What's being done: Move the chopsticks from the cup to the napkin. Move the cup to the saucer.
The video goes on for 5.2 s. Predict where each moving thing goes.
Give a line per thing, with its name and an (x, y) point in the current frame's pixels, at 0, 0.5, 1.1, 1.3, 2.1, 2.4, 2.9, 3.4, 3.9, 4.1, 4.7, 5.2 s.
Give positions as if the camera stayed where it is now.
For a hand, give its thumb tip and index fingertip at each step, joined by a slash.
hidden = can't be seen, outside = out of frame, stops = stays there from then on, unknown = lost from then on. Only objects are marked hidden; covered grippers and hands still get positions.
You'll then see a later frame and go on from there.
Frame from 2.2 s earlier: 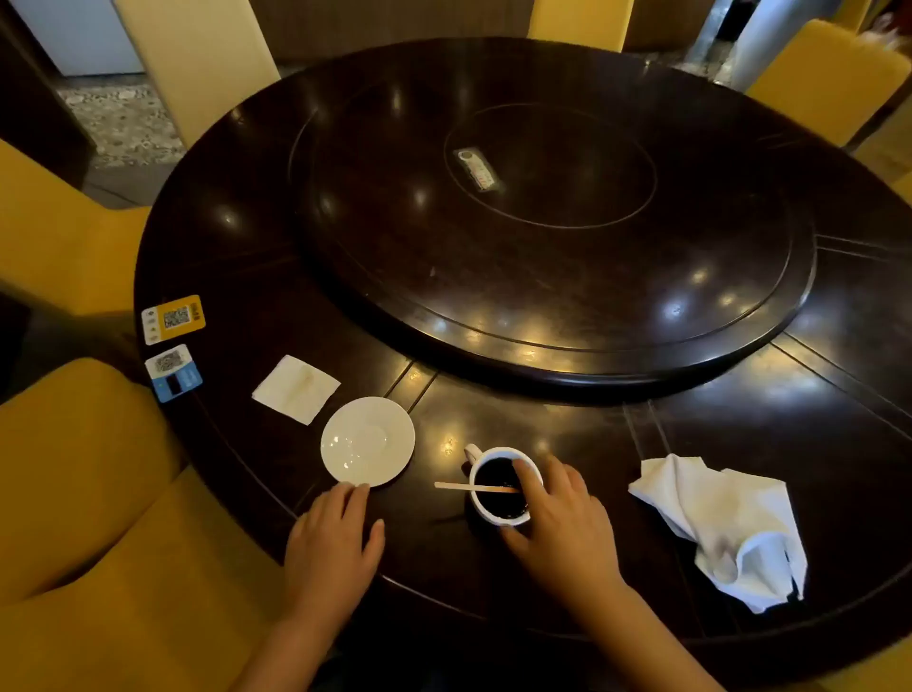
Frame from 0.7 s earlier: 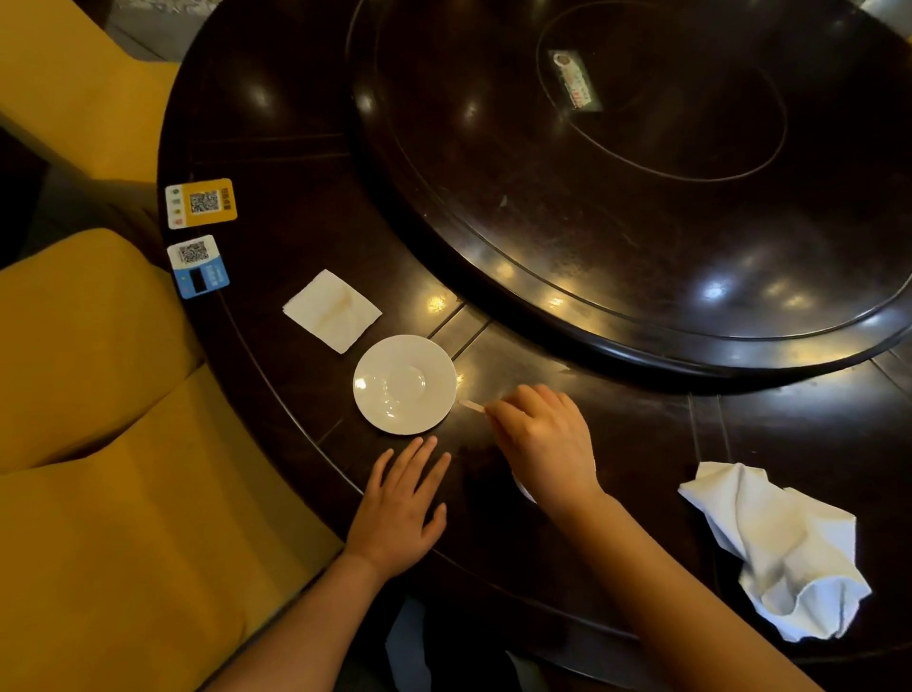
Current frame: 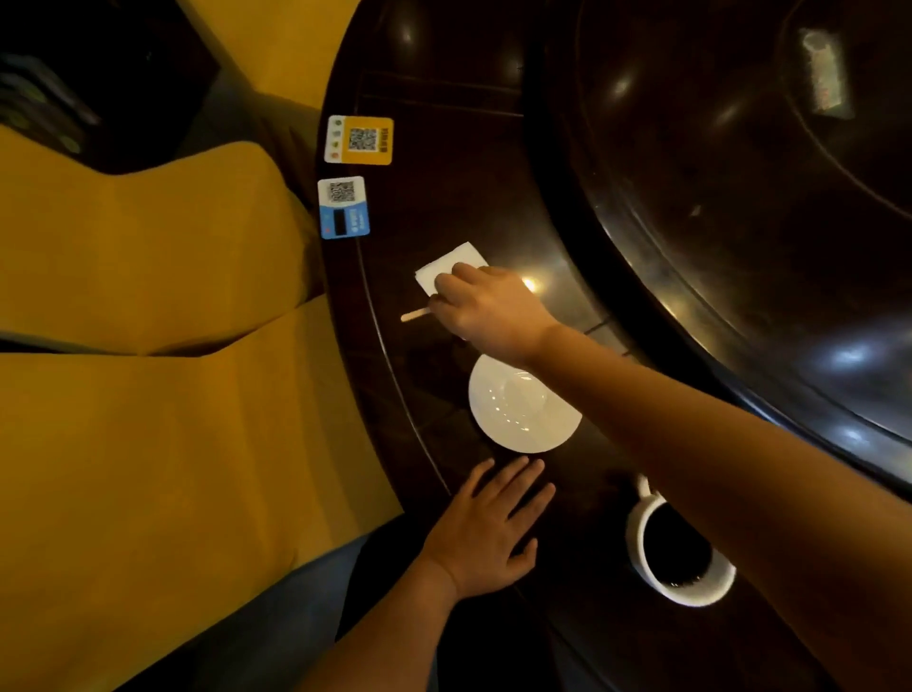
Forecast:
wooden stir stick: (432, 310) (447, 318) (462, 310) stops
white coffee cup: (678, 549) (678, 549) (678, 549) (678, 549) (709, 568) (706, 560) (632, 435) (562, 394) (555, 390) (556, 393) stops
left hand: (537, 540)/(547, 482) (553, 555)/(565, 494) (553, 554)/(567, 496) (551, 558)/(561, 503) (551, 550)/(563, 493) (550, 549)/(564, 495) (548, 551)/(562, 492) (549, 554)/(567, 493) (550, 554)/(567, 494) (548, 553)/(566, 492) (552, 555)/(565, 496) (597, 556)/(603, 514)
right hand: (465, 313)/(455, 300) (464, 332)/(453, 320) (452, 342)/(456, 323) (496, 378)/(506, 359) (664, 592)/(736, 513) (665, 586)/(732, 507) (589, 463)/(642, 373) (526, 420)/(567, 336) (520, 415)/(563, 334) (521, 418)/(562, 335) (527, 429)/(572, 340) (723, 639)/(739, 625)

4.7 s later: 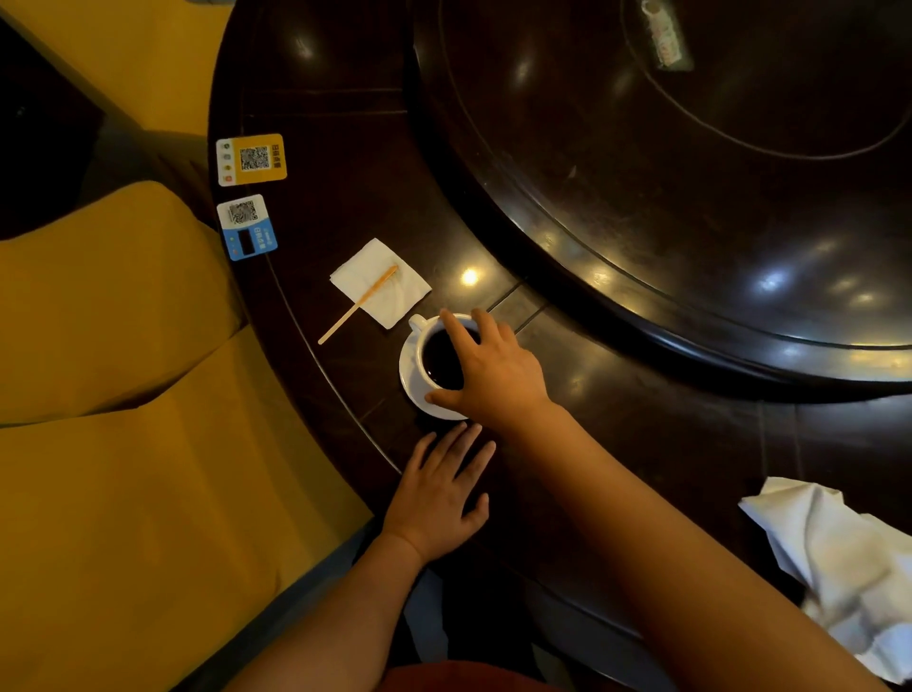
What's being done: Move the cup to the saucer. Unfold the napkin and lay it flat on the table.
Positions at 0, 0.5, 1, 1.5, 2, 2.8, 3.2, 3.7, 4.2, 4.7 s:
white cloth napkin: (844, 568) (844, 568) (843, 571) (808, 565) (747, 492) outside outside (816, 381) outside (767, 391)
left hand: (485, 495)/(486, 443) (519, 482)/(518, 447) (786, 563)/(848, 530) (778, 518)/(787, 520) (731, 476)/(796, 417) outside outside outside/(910, 101) outside (575, 441)/(572, 444)
right hand: (428, 390)/(448, 305) (622, 512)/(635, 498) (800, 656)/(846, 600) (867, 603)/(858, 578) (866, 513)/(865, 520) outside outside outside outside (785, 562)/(793, 557)

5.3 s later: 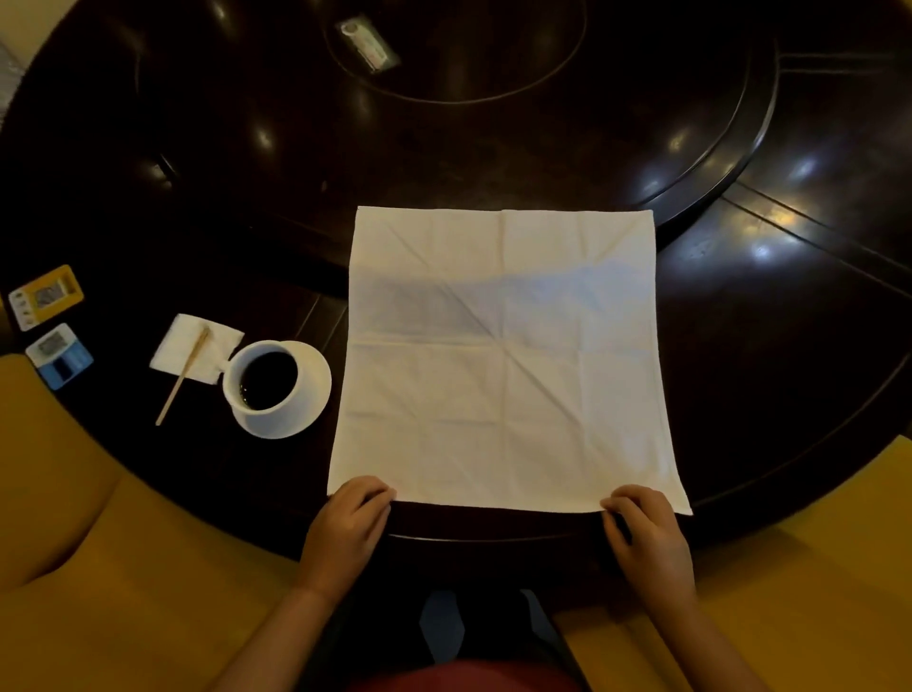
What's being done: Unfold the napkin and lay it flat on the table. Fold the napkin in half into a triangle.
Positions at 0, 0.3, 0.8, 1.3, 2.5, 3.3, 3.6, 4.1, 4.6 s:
white cloth napkin: (503, 350) (500, 369) (503, 377) (503, 377) (503, 377) (532, 394) (528, 386) (453, 356) (415, 328)
left hand: (389, 499)/(390, 494) (383, 542)/(391, 522) (482, 483)/(475, 429) (393, 452)/(365, 413) (486, 409)/(471, 361) (581, 448)/(562, 401) (564, 439)/(565, 423) (402, 348)/(408, 346) (390, 337)/(362, 305)
right hand: (606, 520)/(609, 508) (609, 537)/(613, 524) (510, 488)/(514, 440) (607, 454)/(639, 415) (595, 437)/(591, 377) (660, 518)/(648, 510) (583, 402)/(575, 395) (467, 290)/(463, 287) (396, 247)/(398, 248)

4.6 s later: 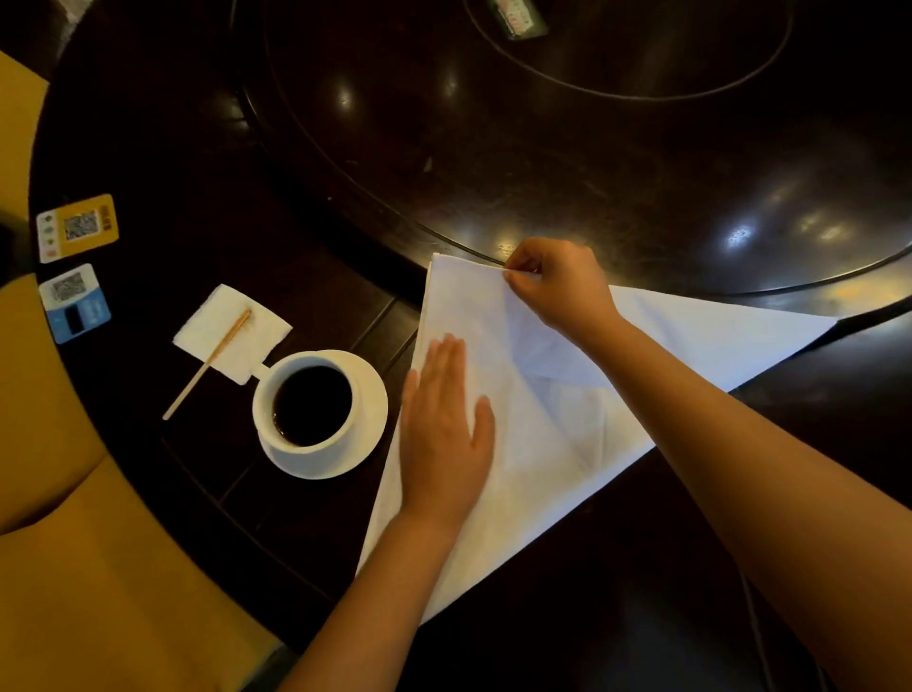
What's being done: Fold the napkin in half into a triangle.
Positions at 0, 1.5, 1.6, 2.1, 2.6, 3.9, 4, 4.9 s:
white cloth napkin: (530, 397) (654, 564) (642, 570) (618, 581) (645, 609) (598, 603) (597, 609) (606, 589)
left hand: (482, 389)/(452, 335) (574, 574)/(585, 506) (562, 581)/(578, 511) (571, 573)/(566, 506) (573, 583)/(567, 507) (383, 593)/(368, 518) (398, 572)/(367, 503) (568, 580)/(536, 501)
right hand: (507, 266)/(507, 266) (633, 628)/(647, 560) (622, 639)/(638, 567) (581, 603)/(606, 539) (790, 652)/(838, 596) (620, 610)/(643, 543) (603, 613)/(626, 542) (616, 485)/(633, 422)

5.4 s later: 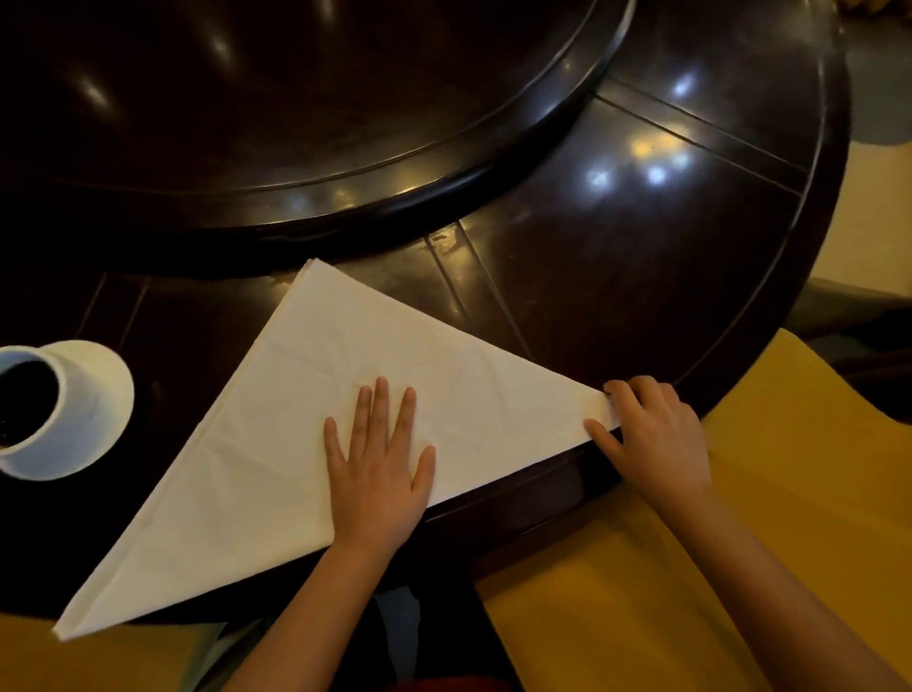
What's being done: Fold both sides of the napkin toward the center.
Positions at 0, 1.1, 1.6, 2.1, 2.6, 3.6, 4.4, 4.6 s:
white cloth napkin: (346, 435) (317, 431) (313, 429) (314, 428) (315, 427) (313, 421) (322, 410) (316, 412)
left hand: (429, 446)/(401, 389) (402, 433)/(359, 383) (396, 430)/(354, 382) (411, 434)/(368, 394) (403, 492)/(371, 431) (351, 505)/(324, 450) (121, 608)/(80, 584) (97, 612)/(79, 613)
right hand: (591, 425)/(614, 390) (422, 299)/(413, 299) (323, 265)/(326, 266) (338, 351)/(323, 314) (334, 341)/(324, 286) (351, 436)/(333, 375) (281, 507)/(260, 447) (276, 508)/(259, 448)

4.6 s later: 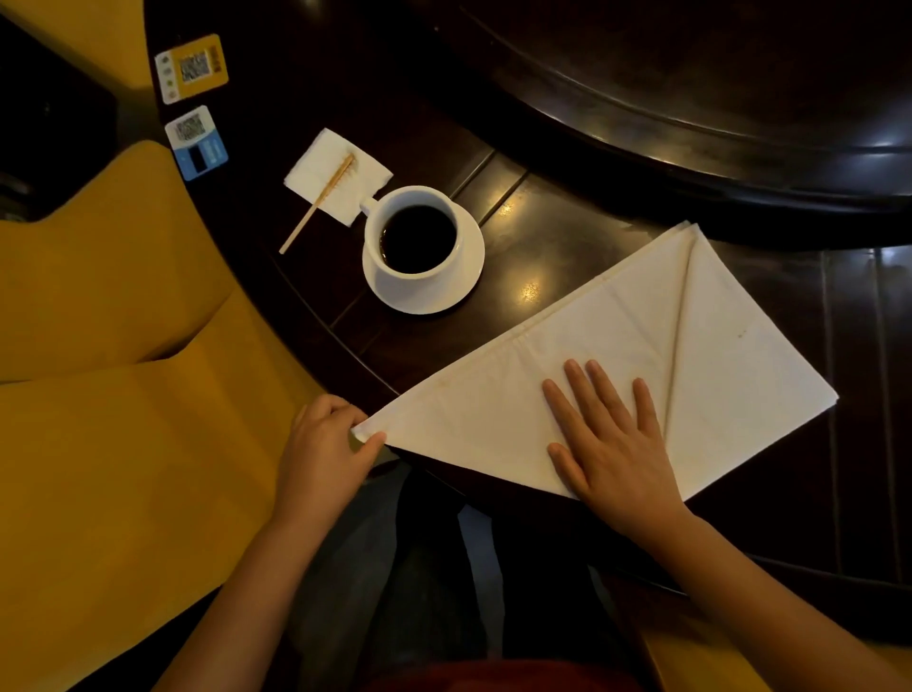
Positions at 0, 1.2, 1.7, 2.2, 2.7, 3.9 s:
white cloth napkin: (627, 377) (667, 366) (661, 368) (661, 368) (664, 371) (646, 413)
left hand: (379, 429)/(365, 420) (640, 335)/(626, 272) (637, 365)/(633, 301) (652, 486)/(691, 430) (688, 317)/(670, 253) (591, 340)/(574, 306)
right hand: (548, 439)/(551, 376) (680, 248)/(680, 250) (660, 285)/(651, 233) (668, 290)/(657, 237) (666, 291)/(657, 238) (728, 371)/(752, 341)

